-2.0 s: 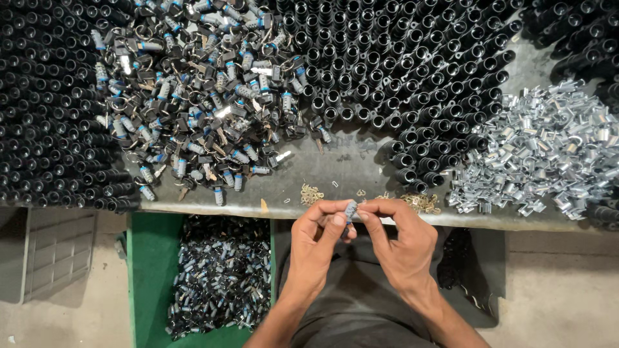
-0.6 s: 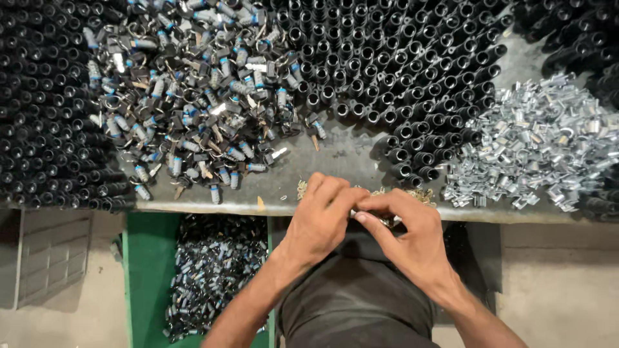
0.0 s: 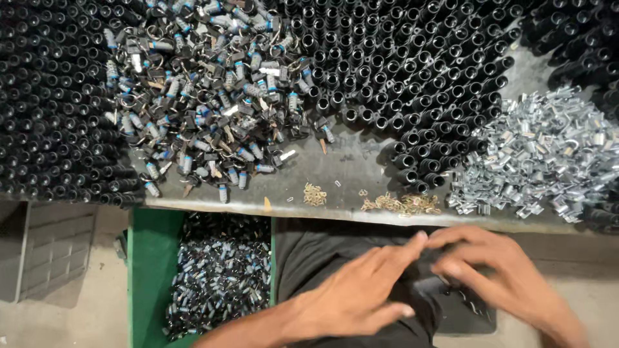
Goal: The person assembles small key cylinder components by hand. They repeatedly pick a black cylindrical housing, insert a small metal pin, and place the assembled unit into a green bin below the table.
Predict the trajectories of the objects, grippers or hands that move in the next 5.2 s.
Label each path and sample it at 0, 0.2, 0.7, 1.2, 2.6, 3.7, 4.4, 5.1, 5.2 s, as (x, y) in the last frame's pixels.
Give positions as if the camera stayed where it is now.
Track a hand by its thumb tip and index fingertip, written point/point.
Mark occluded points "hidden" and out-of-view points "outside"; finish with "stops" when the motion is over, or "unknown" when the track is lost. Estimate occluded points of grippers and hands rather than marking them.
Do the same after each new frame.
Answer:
grey and blue key cylinder: (328, 133) (328, 133) (324, 148) (322, 151) (360, 207) (408, 209) hidden hidden hidden
black cylindrical housing: (350, 115) (350, 115) (350, 115) (350, 115) (350, 115) (350, 115) (375, 208) hidden hidden
left hand: (396, 282)/(409, 228) (330, 179)/(344, 157) (317, 161)/(319, 146) (324, 159)/(322, 145) (346, 196)/(339, 191) (361, 156)/(357, 145) (362, 212)/(378, 199) (301, 138)/(286, 140) (297, 144)/(287, 146)
right hand: (434, 262)/(431, 257) (416, 273)/(409, 248) (354, 227)/(352, 210) (360, 220)/(362, 214) (370, 211)/(379, 207) (402, 207)/(392, 197) (373, 218)/(386, 212) (358, 227)/(368, 196) (349, 224)/(360, 192)

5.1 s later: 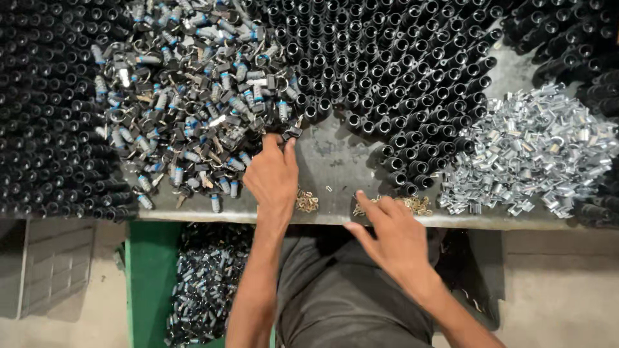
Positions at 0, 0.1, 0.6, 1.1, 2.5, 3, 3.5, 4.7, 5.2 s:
grey and blue key cylinder: hidden hidden (294, 138) (304, 160) (383, 205) (357, 209) hidden hidden hidden
grey and blue key cylinder: hidden hidden hidden (300, 159) (300, 159) (300, 159) (300, 159) (345, 216) (385, 235)
black cylindrical housing: (310, 111) (310, 111) (310, 111) (310, 111) (312, 114) (341, 209) (358, 226) hidden hidden
left hand: (292, 143)/(278, 145) (289, 149)/(279, 151) (296, 146)/(288, 149) (306, 166)/(295, 153) (321, 128)/(314, 123) (342, 217)/(353, 196) (352, 238)/(363, 215) (339, 219)/(345, 215) (374, 221)/(371, 219)
right hand: (352, 230)/(360, 198) (342, 227)/(352, 195) (361, 231)/(357, 221) (361, 225)/(358, 216) (378, 201)/(370, 190) (362, 218)/(358, 205) (362, 239)/(373, 229) (365, 223)/(360, 211) (395, 232)/(385, 223)

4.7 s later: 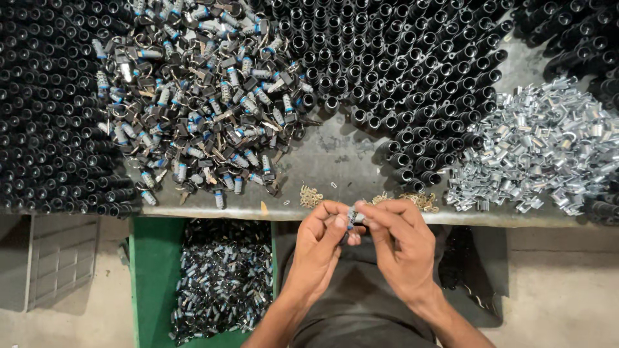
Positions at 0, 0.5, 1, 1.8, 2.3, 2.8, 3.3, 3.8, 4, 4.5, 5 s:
grey and blue key cylinder: (351, 215) (393, 234) (418, 216) hidden hidden hidden hidden hidden hidden hidden hidden
grey and blue key cylinder: (266, 164) (266, 164) (266, 164) (266, 164) (266, 164) (259, 177) (337, 214) (363, 210) (373, 213) (379, 214) (435, 220)
black cylindrical housing: (406, 175) (406, 175) (405, 187) (383, 221) hidden hidden hidden hidden hidden hidden hidden
left hand: (345, 218)/(351, 213) (381, 220)/(378, 218) (399, 202)/(397, 194) (368, 231)/(380, 210) (368, 258)/(362, 240) (263, 180)/(264, 173) (333, 218)/(335, 213) (354, 218)/(358, 213) (363, 219)/(368, 215) (373, 218)/(377, 216) (398, 175)/(394, 170)
right hand: (371, 221)/(367, 209) (402, 230)/(391, 222) (427, 228)/(412, 210) (375, 230)/(388, 220) (457, 271)/(451, 255) (364, 231)/(361, 208) (375, 228)/(377, 221) (375, 217)/(380, 213) (380, 219)/(388, 214) (387, 217)/(391, 210) (438, 219)/(428, 210)

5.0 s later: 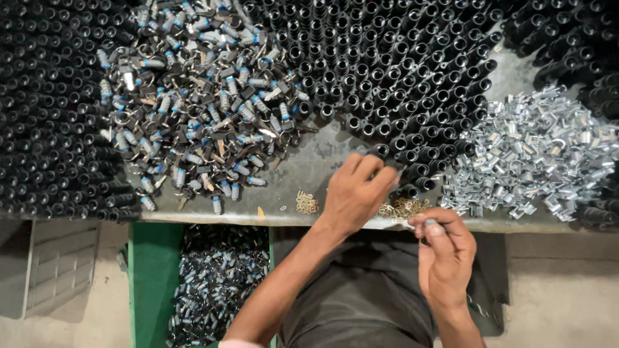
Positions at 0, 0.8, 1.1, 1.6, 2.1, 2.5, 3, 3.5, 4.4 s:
grey and blue key cylinder: (256, 181) (256, 181) (256, 181) (249, 184) (333, 213) (349, 219) (410, 211) (363, 215) (380, 228)
black cylindrical housing: (395, 168) (366, 226) hidden hidden hidden hidden hidden hidden hidden
black cylindrical housing: (382, 150) (382, 150) (382, 150) (382, 150) (382, 150) (382, 150) (378, 152) (353, 218) (370, 231)
left hand: (392, 181)/(387, 176) (349, 237)/(365, 224) (396, 286)/(397, 246) (248, 188)/(243, 179) (324, 220)/(333, 212) (344, 226)/(348, 219) (382, 168)/(377, 160) (354, 220)/(366, 206) (360, 250)/(368, 211)
right hand: (431, 223)/(422, 214) (370, 237)/(371, 235) (422, 270)/(422, 253) (360, 232)/(352, 215) (357, 215)/(355, 206) (360, 222)/(362, 208) (414, 205)/(404, 188) (370, 227)/(377, 216) (375, 230)/(377, 221)

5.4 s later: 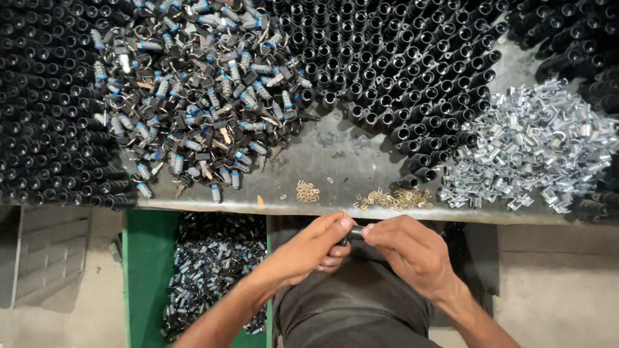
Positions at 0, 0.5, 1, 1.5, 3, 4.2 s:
grey and blue key cylinder: hidden hidden (237, 160) (301, 192) (376, 194) (377, 220)
black cylindrical housing: (356, 110) (356, 110) (356, 110) (356, 110) (355, 193) (370, 227)
left hand: (353, 220)/(359, 232) (389, 260)/(360, 227) (241, 169)/(244, 159) (298, 196)/(304, 185) (358, 197)/(359, 177) (360, 236)/(369, 204)
right hand: (376, 241)/(376, 233) (364, 231)/(361, 226) (446, 266)/(433, 257) (359, 225)/(357, 217) (383, 205)/(377, 185) (368, 222)/(370, 213)

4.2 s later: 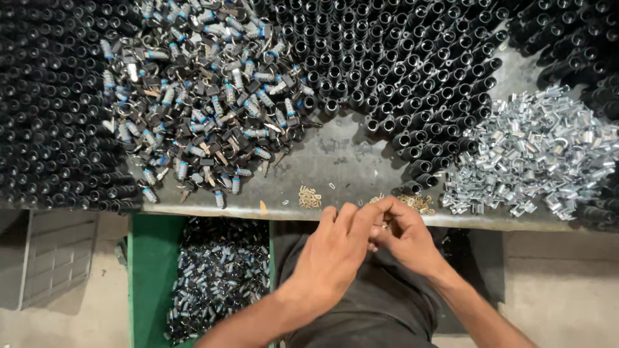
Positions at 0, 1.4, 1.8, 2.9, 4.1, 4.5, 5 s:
grey and blue key cylinder: hidden (320, 192) (340, 203) (357, 208) (382, 200) hidden hidden
black cylindrical housing: (372, 126) (372, 126) (372, 126) (372, 126) (368, 199) (398, 207) hidden
left hand: (361, 239)/(371, 208) (313, 195)/(315, 187) (332, 212)/(339, 203) (352, 217)/(355, 209) (377, 203)/(388, 188) (394, 211)/(413, 187) (404, 287)/(395, 267)
right hand: (370, 225)/(372, 216) (368, 224)/(368, 215) (364, 207)/(360, 200) (365, 210)/(369, 201) (394, 212)/(392, 199) (403, 214)/(414, 207) (512, 274)/(497, 264)

